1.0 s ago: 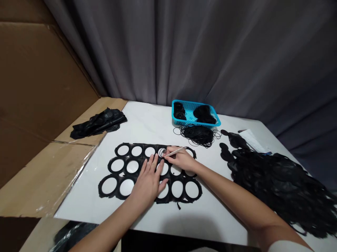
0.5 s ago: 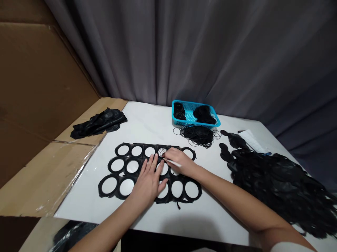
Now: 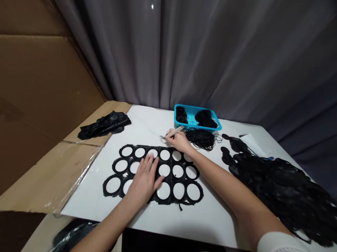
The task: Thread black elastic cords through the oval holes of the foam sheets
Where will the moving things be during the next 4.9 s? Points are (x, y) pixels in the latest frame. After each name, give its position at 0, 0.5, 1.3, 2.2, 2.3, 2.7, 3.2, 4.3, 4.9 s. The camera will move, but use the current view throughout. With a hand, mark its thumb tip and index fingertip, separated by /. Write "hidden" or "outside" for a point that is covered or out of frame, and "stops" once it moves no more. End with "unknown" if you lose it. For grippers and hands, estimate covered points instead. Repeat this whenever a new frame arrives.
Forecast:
slim metal picking tool: (174, 132) (162, 152) (159, 136) (148, 149) (157, 130) (137, 146) (135, 152) (131, 167) (132, 141)
small bunch of thin black elastic rings: (164, 138) (152, 153) (148, 144) (141, 145) (152, 128) (127, 151) (125, 154) (118, 170) (125, 143)
left hand: (162, 175)/(159, 160) (154, 175)/(153, 162) (144, 172)/(142, 161) (140, 174)/(140, 163) (140, 174)/(139, 163) (132, 170)/(127, 160) (131, 170)/(128, 160) (124, 191)/(122, 178) (124, 190)/(122, 178)
right hand: (168, 137)/(169, 139) (155, 157)/(157, 159) (153, 142)/(155, 144) (149, 146)/(147, 147) (156, 133)/(153, 133) (131, 151)/(133, 153) (129, 158)/(129, 160) (123, 174)/(125, 176) (135, 143)/(130, 145)

